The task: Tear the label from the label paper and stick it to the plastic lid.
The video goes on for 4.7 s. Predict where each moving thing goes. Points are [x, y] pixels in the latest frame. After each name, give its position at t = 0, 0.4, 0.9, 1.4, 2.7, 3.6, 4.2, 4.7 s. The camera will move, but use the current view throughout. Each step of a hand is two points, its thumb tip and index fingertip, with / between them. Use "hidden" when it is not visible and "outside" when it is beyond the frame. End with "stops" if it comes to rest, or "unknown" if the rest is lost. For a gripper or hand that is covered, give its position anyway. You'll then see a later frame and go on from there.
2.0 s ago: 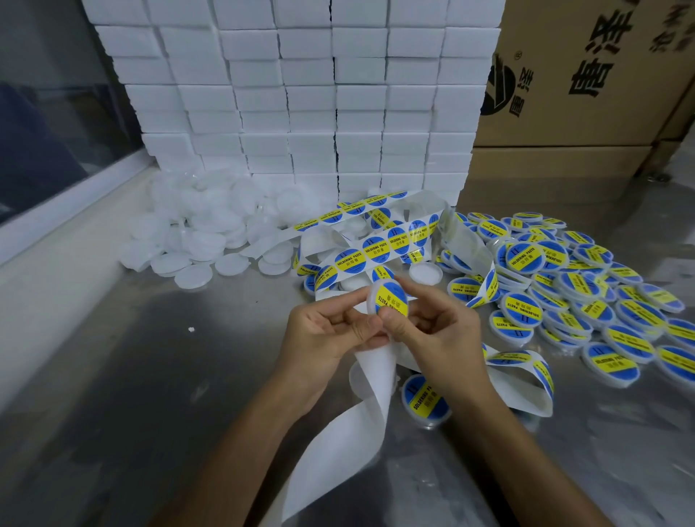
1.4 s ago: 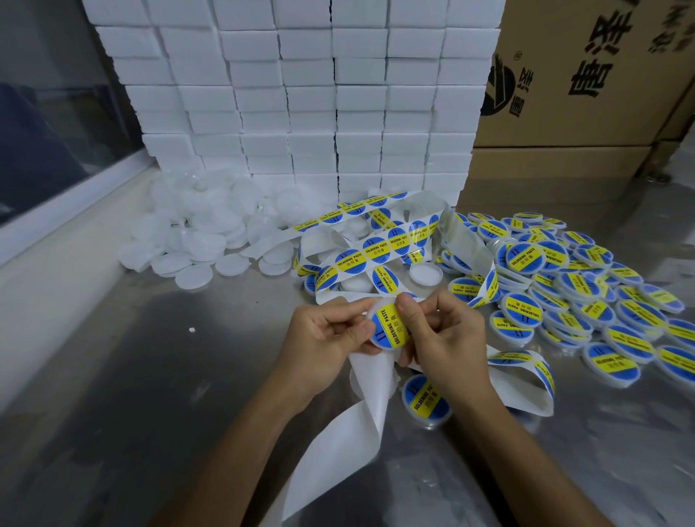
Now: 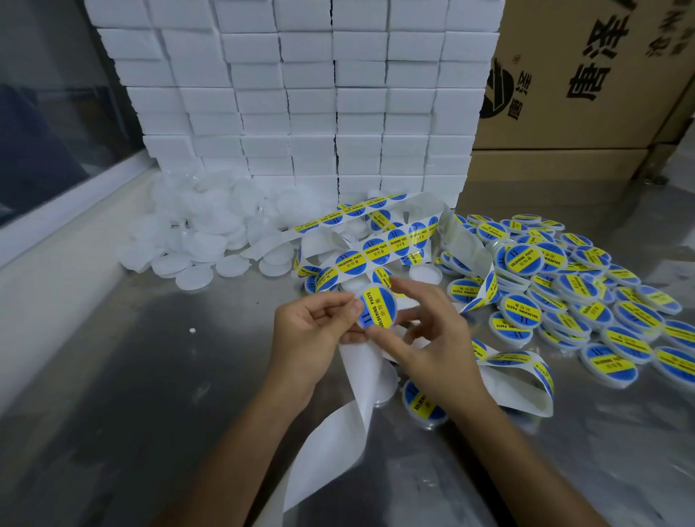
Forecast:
round plastic lid with blue and yellow label: [377, 308] [425, 281] [524, 259] hidden hidden hidden hidden hidden
long label paper strip: [362, 362] [368, 335] [366, 336] [357, 329] [368, 330] [370, 335] [367, 339] [368, 343]
round blue and yellow label: hidden hidden hidden [359, 288] hidden [374, 293] [377, 301] [392, 283]
left hand: [361, 304]/[359, 296] [363, 311]/[353, 301] [362, 324]/[353, 326] [351, 320]/[355, 278] [361, 320]/[371, 305] [362, 296]/[361, 297] [367, 305]/[366, 298] [285, 293]/[271, 268]
right hand: [371, 326]/[387, 283] [413, 294]/[425, 271] [501, 266]/[510, 272] [421, 271]/[419, 267] [390, 311]/[392, 316] [393, 318]/[389, 320] [393, 308]/[390, 307] [409, 297]/[410, 294]

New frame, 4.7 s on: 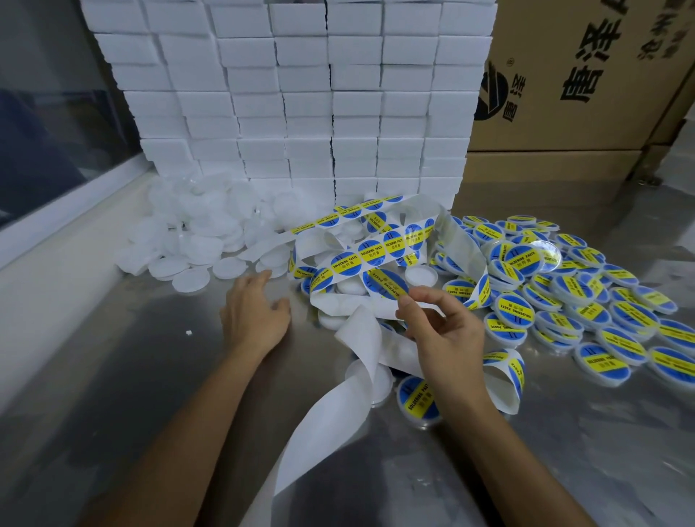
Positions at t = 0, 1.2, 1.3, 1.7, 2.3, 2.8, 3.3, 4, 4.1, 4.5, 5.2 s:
round blue and yellow label: [386, 284] [396, 278] [394, 278] [402, 267] [401, 279] [375, 302] [373, 304] [381, 307] [382, 307] [386, 305] [380, 323]
round translucent plastic lid: [275, 256] [272, 280] [285, 274] [362, 293] [355, 293] [366, 301] [369, 303] [380, 307] [382, 307] [385, 305] [382, 321]
left hand: [280, 295]/[267, 270] [248, 283]/[254, 284] [265, 287]/[269, 276] [343, 302]/[343, 288] [343, 306]/[336, 294] [353, 311]/[346, 296] [356, 310]/[349, 296] [375, 327]/[367, 311] [380, 328]/[372, 300] [378, 323]/[383, 288] [367, 327]/[383, 301]
right hand: [402, 297]/[403, 294] [401, 299]/[406, 291] [399, 301]/[405, 292] [386, 308]/[409, 280] [411, 295]/[410, 292] [390, 309]/[390, 308] [388, 311]/[389, 308] [395, 308]/[395, 304] [397, 307]/[398, 301] [383, 307]/[395, 289] [387, 304]/[404, 306]

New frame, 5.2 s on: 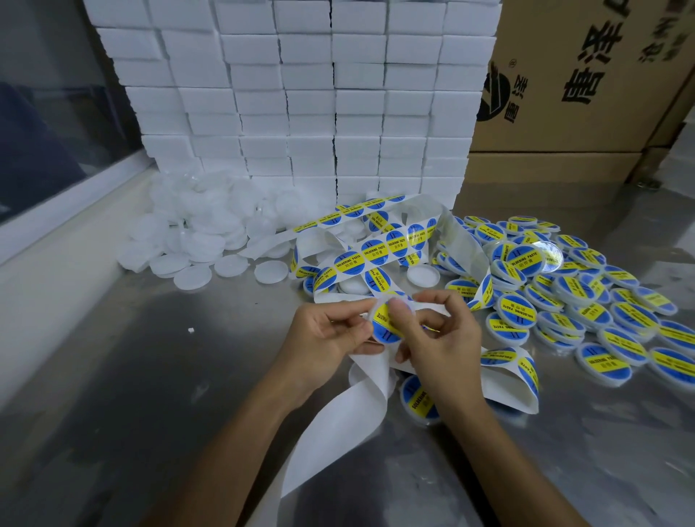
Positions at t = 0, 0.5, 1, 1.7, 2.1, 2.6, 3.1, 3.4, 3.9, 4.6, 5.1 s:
long label paper strip: [372, 367] [372, 367] [372, 367] [372, 367] [372, 367] [348, 340] [347, 316] [354, 313] [357, 320] [360, 321] [358, 333]
round blue and yellow label: [386, 322] [376, 317] [390, 323] [381, 313] [386, 311] [508, 260] hidden hidden hidden hidden hidden
round translucent plastic lid: [388, 319] [376, 317] [390, 323] [381, 313] [386, 311] [508, 260] hidden hidden hidden hidden hidden
round blue and yellow label: hidden hidden hidden hidden hidden hidden hidden hidden hidden [348, 282] [369, 289]
left hand: [372, 325]/[388, 300] [352, 307]/[360, 302] [376, 318]/[380, 304] [367, 313]/[368, 300] [367, 297]/[367, 292] [342, 323]/[339, 304] [332, 320]/[338, 298] [347, 312]/[342, 290] [378, 326]/[370, 290] [366, 325]/[364, 282] [366, 314]/[367, 309]
right hand: [393, 303]/[409, 306] [372, 330]/[383, 293] [404, 302]/[403, 314] [395, 306]/[395, 293] [369, 329]/[396, 282] [494, 246]/[507, 250] [504, 263]/[505, 257] [415, 270]/[415, 270] [371, 308]/[364, 294] [381, 343]/[377, 281] [374, 320]/[372, 309]

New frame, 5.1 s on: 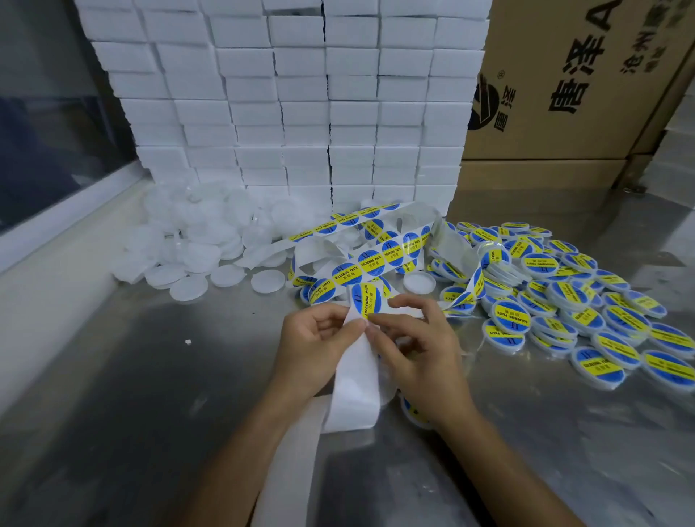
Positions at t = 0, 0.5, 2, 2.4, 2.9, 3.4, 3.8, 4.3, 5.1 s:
long label paper strip: [357, 342] [365, 354] [371, 364] stops
round blue and yellow label: [367, 298] [359, 307] [394, 293] [411, 292] [406, 307] [394, 288] [411, 286] [380, 309] [381, 315]
round translucent plastic lid: [267, 280] [267, 280] [267, 280] [276, 291] [290, 285] [369, 308] [361, 304] [372, 307] [381, 314]
left hand: [364, 322]/[365, 317] [362, 319]/[348, 345] [272, 308]/[267, 285] [270, 298]/[272, 300] [268, 296]/[276, 295] [343, 299]/[346, 297] [345, 311]/[339, 302] [359, 317]/[352, 305] [369, 321]/[365, 305]
right hand: [373, 328]/[370, 317] [376, 329]/[375, 327] [409, 310]/[413, 295] [416, 304]/[418, 298] [395, 311]/[404, 292] [390, 316]/[406, 297] [420, 298]/[421, 296] [392, 314]/[396, 313] [391, 314]/[392, 318]

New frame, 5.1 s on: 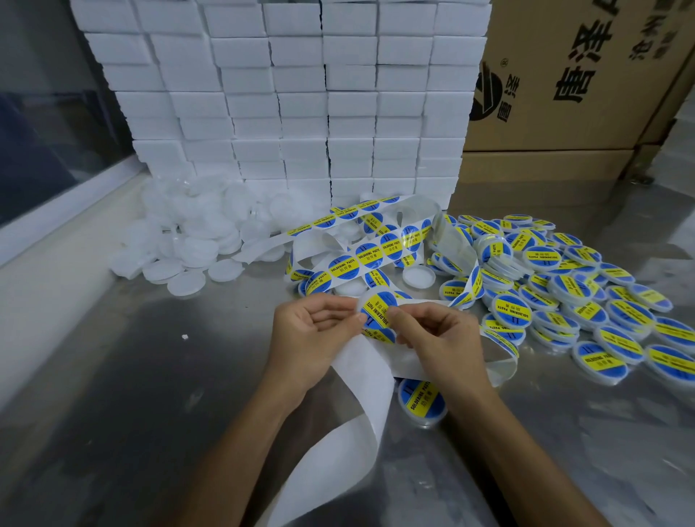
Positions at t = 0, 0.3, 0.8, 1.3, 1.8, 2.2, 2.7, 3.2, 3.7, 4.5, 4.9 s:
long label paper strip: [364, 364] [364, 364] [364, 364] [364, 364] [364, 364] [364, 364] [364, 364] [364, 364] [380, 363] [346, 320] [347, 316]
round blue and yellow label: [378, 310] [379, 308] [388, 305] [391, 314] [394, 324] [375, 320] [369, 314] [376, 311] hidden hidden hidden
round translucent plastic lid: [376, 309] [379, 308] [388, 305] [392, 314] [394, 324] [376, 320] [369, 314] [376, 311] [418, 292] [507, 259] hidden
left hand: [366, 316]/[361, 300] [371, 325]/[368, 310] [374, 316]/[390, 298] [384, 327]/[395, 292] [376, 332]/[390, 298] [352, 317]/[368, 298] [346, 309]/[357, 297] [356, 309]/[360, 299] [383, 328]/[362, 328] [337, 297]/[333, 291] [341, 299]/[336, 289]
right hand: [388, 309]/[389, 313] [390, 307]/[400, 326] [390, 309]/[400, 290] [401, 301]/[401, 305] [407, 296]/[418, 323] [374, 320]/[398, 317] [373, 325]/[382, 297] [361, 333]/[386, 285] [402, 300]/[409, 287] [506, 250]/[516, 254] [489, 251]/[487, 249]

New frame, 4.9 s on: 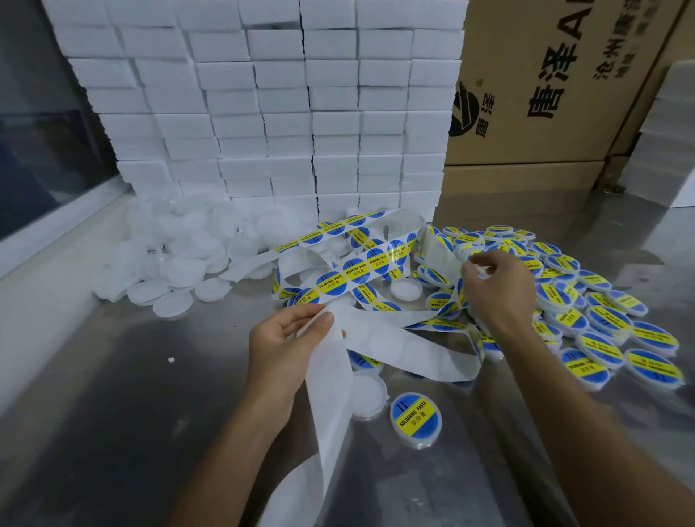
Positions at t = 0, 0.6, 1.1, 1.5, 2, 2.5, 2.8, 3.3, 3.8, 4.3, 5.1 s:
long label paper strip: [335, 335] [353, 346] [365, 356] [362, 352] [352, 361] [344, 336] [353, 356] stops
round blue and yellow label: hidden [357, 302] [369, 317] [354, 308] [349, 315] [389, 304] [401, 303] [391, 291] [393, 299] [378, 281] [370, 306]
round translucent plastic lid: [173, 303] [173, 303] [173, 303] [173, 303] [173, 303] [173, 303] [173, 303] [207, 305] [272, 298] [345, 308] [350, 309]
left hand: [329, 315]/[324, 306] [347, 337]/[347, 314] [368, 344]/[362, 327] [353, 324]/[356, 333] [346, 328]/[342, 347] [334, 330]/[331, 344] [242, 297]/[236, 302] [205, 315]/[205, 325] [255, 308]/[262, 306] [315, 305]/[323, 297] [338, 320]/[332, 308]
right hand: [472, 263]/[470, 261] [364, 319]/[367, 292] [381, 354]/[367, 291] [368, 329]/[365, 321] [366, 334]/[364, 335] [408, 315]/[407, 315] [413, 310]/[411, 304] [406, 310]/[408, 292] [402, 311]/[400, 305] [369, 321]/[390, 292] [389, 310]/[389, 308]

